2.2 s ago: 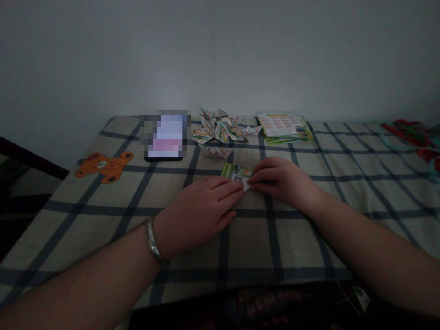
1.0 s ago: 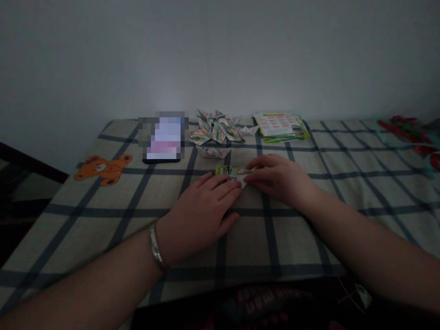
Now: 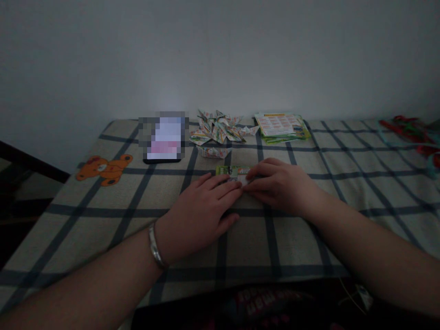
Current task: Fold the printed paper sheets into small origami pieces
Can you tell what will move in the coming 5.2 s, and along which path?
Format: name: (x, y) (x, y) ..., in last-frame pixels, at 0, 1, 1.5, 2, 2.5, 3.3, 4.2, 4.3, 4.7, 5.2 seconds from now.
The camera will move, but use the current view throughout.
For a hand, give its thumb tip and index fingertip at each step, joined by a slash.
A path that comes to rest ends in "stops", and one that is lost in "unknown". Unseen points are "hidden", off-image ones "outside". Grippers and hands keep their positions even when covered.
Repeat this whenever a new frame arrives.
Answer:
green and white printed paper being folded: (234, 175) (235, 176) (236, 176) (236, 177) (236, 177) (234, 180) (235, 181) (235, 181) (236, 185) (238, 185)
left hand: (236, 215)/(244, 191) (237, 215)/(244, 193) (235, 212)/(244, 194) (230, 208)/(243, 198) (229, 202)/(237, 204) (232, 198)/(232, 193) (224, 190)/(234, 158) (224, 190)/(235, 163) (224, 184)/(225, 183) (221, 184)/(225, 156)
right hand: (251, 191)/(245, 191) (256, 184)/(252, 184) (262, 178)/(259, 177) (262, 178)/(259, 178) (259, 175)/(252, 171) (247, 189)/(248, 187) (252, 179)/(248, 180) (253, 178)/(249, 178) (253, 177)/(251, 176) (251, 180)/(244, 162)

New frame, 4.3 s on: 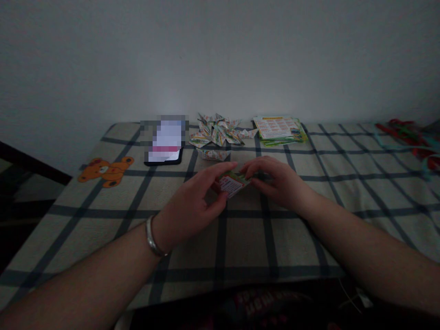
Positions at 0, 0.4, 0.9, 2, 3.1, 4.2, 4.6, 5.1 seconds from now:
left hand: (223, 192)/(234, 166) (223, 186)/(224, 185) (220, 186)/(224, 159) (224, 204)/(237, 193) (223, 205)/(237, 199) (227, 205)/(239, 201) (227, 205)/(241, 196) (231, 207)/(242, 199)
right hand: (251, 180)/(248, 180) (251, 180)/(249, 178) (250, 182)/(243, 165) (261, 179)/(246, 173) (253, 186)/(250, 188) (243, 181)/(244, 181) stops

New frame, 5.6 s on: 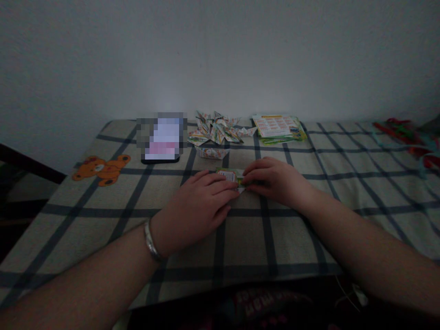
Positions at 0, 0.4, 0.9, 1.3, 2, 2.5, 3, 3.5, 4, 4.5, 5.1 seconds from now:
green and white printed paper being folded: (232, 179) (231, 177) (232, 177) (232, 177) (233, 177) (234, 177) (235, 177) (234, 178) (235, 178) (234, 180) (231, 188)
left hand: (230, 205)/(241, 197) (232, 208)/(240, 193) (233, 210)/(241, 194) (232, 211)/(240, 193) (234, 213)/(241, 195) (235, 214)/(241, 196) (234, 212)/(241, 197) (231, 208)/(237, 203) (225, 199)/(234, 195) (221, 197)/(230, 188) (222, 198)/(229, 189)
right hand: (248, 186)/(243, 185) (246, 183)/(241, 182) (247, 182)/(239, 182) (248, 190)/(241, 192) (250, 189)/(244, 190) (256, 182)/(250, 183) (261, 178)/(257, 179) (262, 178)/(256, 178) (253, 182)/(249, 172) (252, 182)/(242, 178) (246, 196)/(238, 195)

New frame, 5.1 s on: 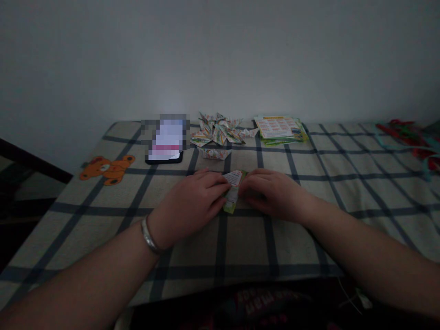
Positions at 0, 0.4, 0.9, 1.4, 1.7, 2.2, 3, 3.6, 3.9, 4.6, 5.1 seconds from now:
left hand: (224, 198)/(231, 190) (226, 203)/(229, 188) (225, 199)/(235, 187) (224, 198)/(234, 187) (223, 199)/(231, 189) (221, 198)/(233, 185) (229, 197)/(232, 193) (232, 192)/(229, 194) (229, 190)/(229, 189) (229, 199)/(230, 199) (231, 191)/(228, 191)
right hand: (247, 196)/(240, 195) (247, 196)/(236, 182) (244, 193)/(239, 188) (245, 195)/(242, 194) (245, 195)/(242, 194) (244, 196)/(244, 195) (241, 195)/(245, 192) (245, 186)/(247, 187) (244, 186)/(246, 186) (244, 198)/(243, 200) (243, 188)/(246, 190)

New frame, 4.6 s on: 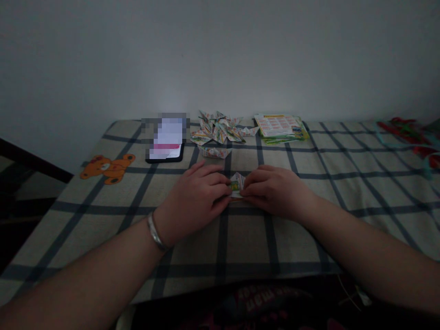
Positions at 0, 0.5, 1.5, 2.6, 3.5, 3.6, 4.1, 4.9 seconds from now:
left hand: (229, 197)/(231, 197) (232, 189)/(229, 189) (230, 194)/(238, 193) (215, 195)/(219, 198) (221, 201)/(237, 194) (221, 201)/(237, 194) (221, 201)/(237, 195) (215, 195)/(225, 198)
right hand: (245, 196)/(244, 199) (244, 186)/(247, 188) (244, 182)/(246, 185) (244, 183)/(247, 184) (249, 189)/(242, 192) (249, 190)/(242, 194) (258, 188)/(249, 194) (274, 183)/(265, 190)

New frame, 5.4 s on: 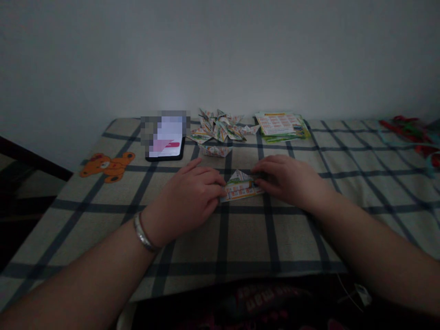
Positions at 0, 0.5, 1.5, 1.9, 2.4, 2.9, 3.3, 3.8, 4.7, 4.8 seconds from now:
left hand: (215, 195)/(226, 198) (212, 193)/(217, 201) (221, 186)/(226, 177) (222, 183)/(226, 183) (228, 190)/(227, 192) (219, 183)/(221, 187) (213, 184)/(220, 186) (216, 185)/(219, 189) (225, 191)/(232, 190) (227, 193)/(231, 192)
right hand: (258, 180)/(253, 174) (257, 186)/(252, 180) (251, 182)/(252, 182) (250, 183)/(250, 184) (247, 190)/(249, 191) (255, 183)/(243, 182) (252, 182)/(243, 177) (249, 188)/(244, 188) (245, 197)/(243, 196) (245, 197)/(243, 197)

